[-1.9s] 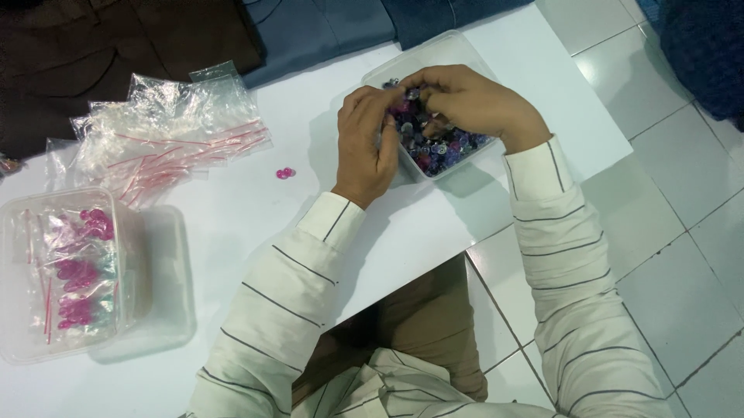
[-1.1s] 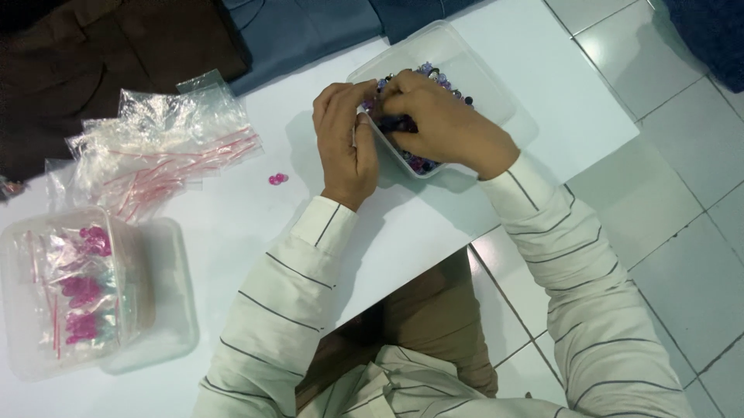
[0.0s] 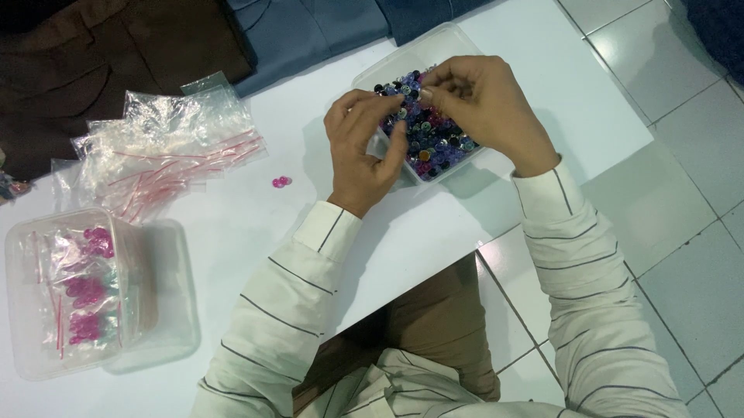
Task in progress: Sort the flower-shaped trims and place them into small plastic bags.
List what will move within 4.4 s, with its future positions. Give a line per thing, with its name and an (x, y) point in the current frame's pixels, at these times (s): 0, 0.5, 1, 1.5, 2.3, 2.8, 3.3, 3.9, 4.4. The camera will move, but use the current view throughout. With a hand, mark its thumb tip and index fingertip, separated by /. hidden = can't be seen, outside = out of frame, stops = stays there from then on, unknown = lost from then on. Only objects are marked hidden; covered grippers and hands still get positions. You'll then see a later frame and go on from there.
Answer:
pink flower-shaped trim: (421, 89) (407, 103) (403, 113) (401, 115) (349, 166) (277, 199) (269, 204) (279, 203) (276, 200)
pink flower-shaped trim: hidden hidden hidden (416, 99) (355, 156) (297, 186) (291, 197) stops
left hand: (404, 121)/(402, 103) (403, 117)/(404, 103) (403, 121)/(402, 113) (398, 119)/(398, 112) (347, 173)/(346, 163) (274, 206)/(272, 201) (267, 212)/(263, 205) (276, 211)/(271, 199) (267, 204)/(269, 200)
right hand: (419, 93)/(416, 88) (408, 100)/(405, 106) (424, 107)/(416, 95) (420, 102)/(410, 99) (357, 172)/(346, 161) (293, 198)/(279, 191) (290, 204)/(281, 200) stops

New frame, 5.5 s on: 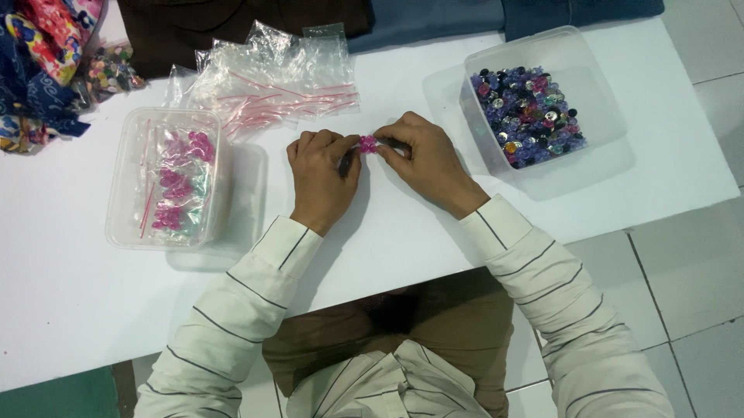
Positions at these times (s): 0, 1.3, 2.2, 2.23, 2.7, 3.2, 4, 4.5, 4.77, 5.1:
left hand: (355, 153)/(357, 143) (497, 93)/(532, 58) (515, 99)/(522, 75) (514, 99)/(522, 76) (508, 98)/(518, 87) (506, 98)/(516, 85) (501, 105)/(515, 91) (502, 108)/(517, 89) (511, 104)/(528, 73) (514, 105)/(523, 85)
right hand: (381, 147)/(376, 139) (552, 140)/(544, 124) (513, 85)/(519, 88) (516, 84)/(519, 87) (531, 95)/(534, 84) (578, 118)/(555, 115) (538, 110)/(525, 84) (512, 102)/(496, 95) (547, 90)/(532, 86) (530, 88)/(536, 100)

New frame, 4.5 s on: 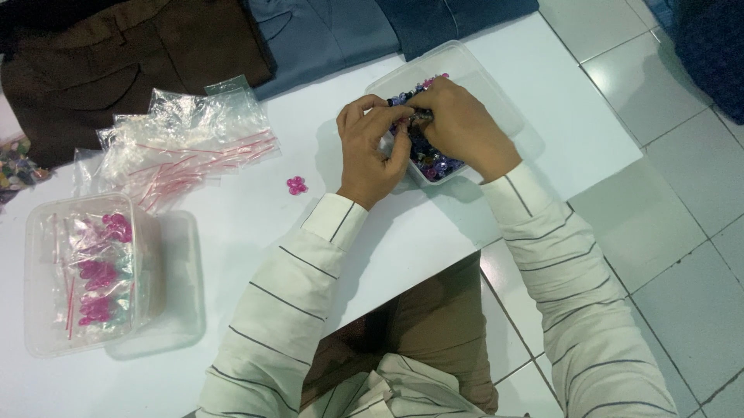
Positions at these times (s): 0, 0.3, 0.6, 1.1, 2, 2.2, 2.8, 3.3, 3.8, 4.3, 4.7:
pink flower-shaped trim: hidden hidden hidden hidden (414, 118) (412, 119) (414, 119) (391, 143) (298, 202) stops
pink flower-shaped trim: hidden hidden hidden hidden hidden hidden (430, 102) (398, 138) (322, 196) (314, 206) (304, 203)
left hand: (403, 132)/(412, 113) (409, 128)/(416, 98) (412, 128)/(415, 109) (412, 131)/(416, 112) (417, 126)/(416, 121) (411, 128)/(414, 122) (412, 126)/(416, 114) (392, 150)/(391, 138) (297, 217)/(295, 207) (287, 221)/(286, 211) (289, 215)/(290, 208)
right hand: (419, 120)/(403, 116) (444, 105)/(431, 102) (428, 106)/(437, 115) (437, 114)/(431, 107) (432, 108)/(430, 102) (430, 113)/(432, 96) (432, 111)/(426, 94) (396, 151)/(387, 129) (321, 210)/(307, 197) (312, 214)/(304, 210) (304, 208)/(297, 207)

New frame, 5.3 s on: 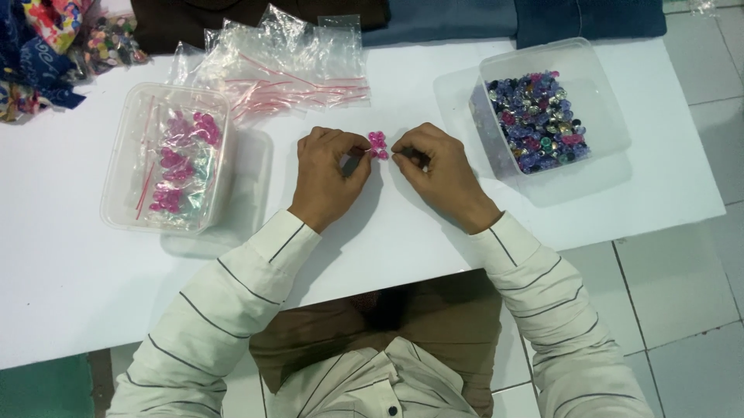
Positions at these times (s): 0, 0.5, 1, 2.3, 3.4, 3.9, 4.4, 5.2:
pink flower-shaped trim: hidden hidden hidden hidden hidden (546, 105) (535, 115) (530, 114)
left hand: (366, 156)/(369, 151) (388, 165)/(387, 154) (425, 220)/(415, 232) (576, 104)/(600, 78) (520, 142)/(541, 111) (535, 136)/(543, 109) (532, 126)/(539, 109) (525, 123)/(535, 106)
right hand: (398, 157)/(393, 152) (412, 186)/(405, 166) (503, 228)/(532, 260) (550, 189)/(550, 213) (549, 122)/(544, 107) (543, 107)/(547, 103) (537, 108)/(534, 111) (555, 102)/(551, 91)

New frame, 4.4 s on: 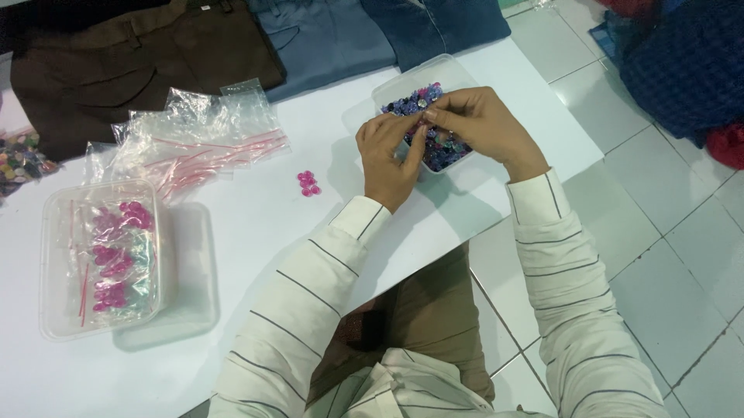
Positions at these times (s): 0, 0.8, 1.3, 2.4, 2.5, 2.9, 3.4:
pink flower-shaped trim: (423, 120) (419, 120) (411, 125) (295, 188) stops
pink flower-shaped trim: hidden (435, 99) (418, 120) (313, 181) (311, 180) stops
left hand: (423, 129)/(424, 114) (417, 128)/(420, 113) (411, 129)/(413, 113) (290, 194)/(292, 188) (291, 193)/(295, 187) (298, 200)/(281, 168) (293, 190)/(290, 169)
right hand: (423, 114)/(423, 117) (439, 105)/(434, 97) (417, 123)/(413, 111) (317, 181)/(313, 181) (314, 181)/(308, 181) (313, 193)/(302, 161) (316, 179)/(304, 155)

